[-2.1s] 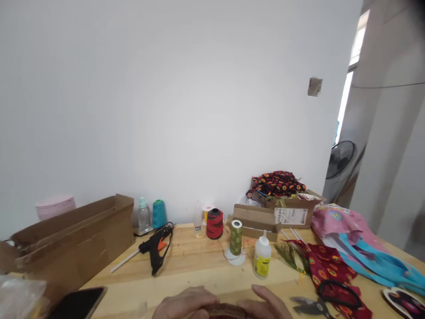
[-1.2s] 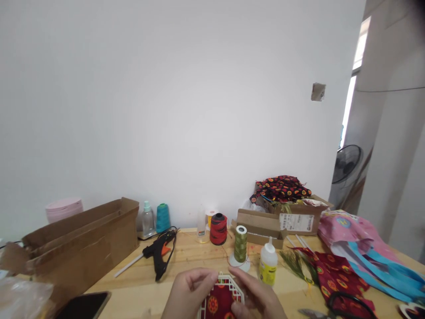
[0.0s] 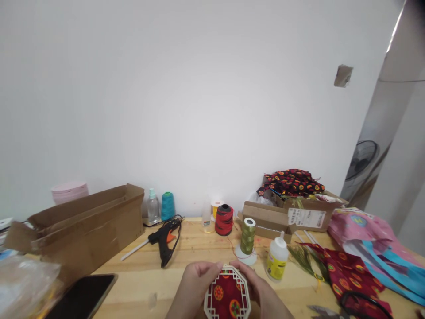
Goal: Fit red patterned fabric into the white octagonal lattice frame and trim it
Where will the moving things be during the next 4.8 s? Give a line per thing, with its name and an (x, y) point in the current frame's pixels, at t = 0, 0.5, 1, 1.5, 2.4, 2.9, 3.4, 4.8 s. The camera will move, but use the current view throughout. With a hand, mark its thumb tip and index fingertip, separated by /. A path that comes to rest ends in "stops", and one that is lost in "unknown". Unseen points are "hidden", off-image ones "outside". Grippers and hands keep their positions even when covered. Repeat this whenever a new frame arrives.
white octagonal lattice frame with red fabric: (227, 295) (226, 294) (232, 290) (233, 279) (236, 280) (233, 269) (234, 267) (239, 263)
left hand: (226, 261)/(226, 281) (223, 261)/(226, 275) (216, 253)/(230, 265) (227, 269)/(234, 259) (224, 265)/(235, 273) (220, 259)/(231, 262) (222, 258)/(232, 262) (239, 282)/(240, 281)
right hand: outside/(230, 265) outside/(230, 263) (244, 268)/(234, 267) (248, 268)/(241, 261) (251, 264)/(241, 266) (246, 268)/(238, 271) (239, 281)/(234, 277) (234, 289)/(237, 262)

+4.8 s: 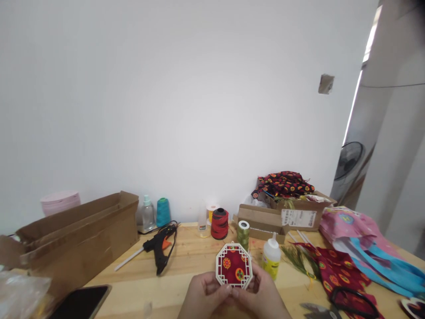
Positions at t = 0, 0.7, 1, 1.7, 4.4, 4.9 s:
white octagonal lattice frame with red fabric: (234, 267) (232, 274) (230, 277) (234, 280) (228, 266) (230, 270)
left hand: (233, 285)/(235, 284) (224, 274)/(225, 267) (226, 281)/(225, 271) (224, 274)/(230, 272) (215, 263)/(218, 264) (216, 268)/(220, 265)
right hand: (229, 292)/(232, 266) (231, 299)/(229, 268) (229, 304)/(227, 267) (240, 276)/(234, 271) unknown

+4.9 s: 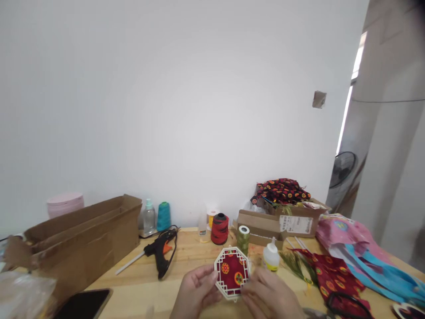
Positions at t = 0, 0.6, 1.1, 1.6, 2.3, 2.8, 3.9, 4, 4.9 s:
left hand: (219, 271)/(222, 268) (220, 272)/(223, 269) (220, 272)/(224, 267) (221, 269)/(224, 265) (221, 270)/(222, 265) (222, 269)/(222, 264) (222, 270)/(222, 265) (222, 270)/(223, 265) (228, 275)/(230, 268)
right hand: (250, 293)/(247, 298) (215, 301)/(223, 309) (224, 300)/(224, 308) (226, 289)/(241, 313) (225, 300)/(243, 312) (227, 299)/(245, 312) (225, 300)/(243, 311) (226, 294)/(243, 317) (233, 272)/(231, 278)

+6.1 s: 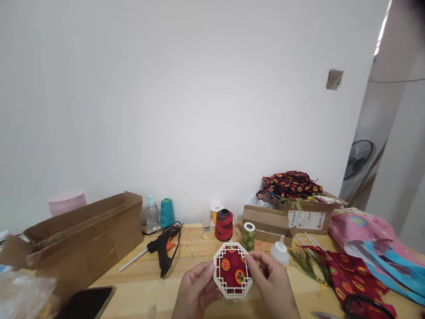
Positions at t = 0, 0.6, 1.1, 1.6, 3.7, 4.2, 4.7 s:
white octagonal lattice frame with red fabric: (232, 269) (232, 272) (231, 276) (233, 273) hidden hidden (224, 277)
left hand: (216, 264)/(222, 265) (219, 269)/(221, 261) (215, 265)/(222, 279) (196, 257)/(199, 283) unknown
right hand: (247, 255)/(244, 262) (246, 262)/(245, 263) (244, 266)/(243, 267) (247, 259)/(245, 262) unknown

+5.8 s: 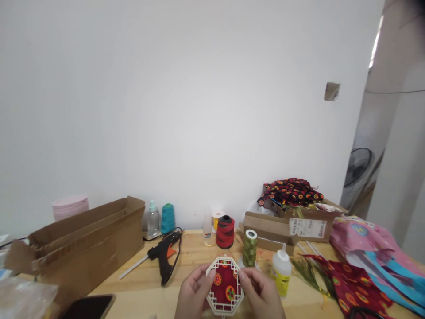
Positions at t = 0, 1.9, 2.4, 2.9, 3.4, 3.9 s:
white octagonal lattice frame with red fabric: (224, 285) (220, 286) (225, 295) stops
black-handled scissors: hidden outside outside (291, 317) (256, 305) (256, 302)
left hand: (219, 269)/(219, 265) (213, 265)/(232, 271) (215, 267)/(239, 280) (220, 270)/(240, 283) (222, 272)/(237, 280) (226, 272)/(240, 279)
right hand: (241, 272)/(235, 277) outside/(355, 311) unknown

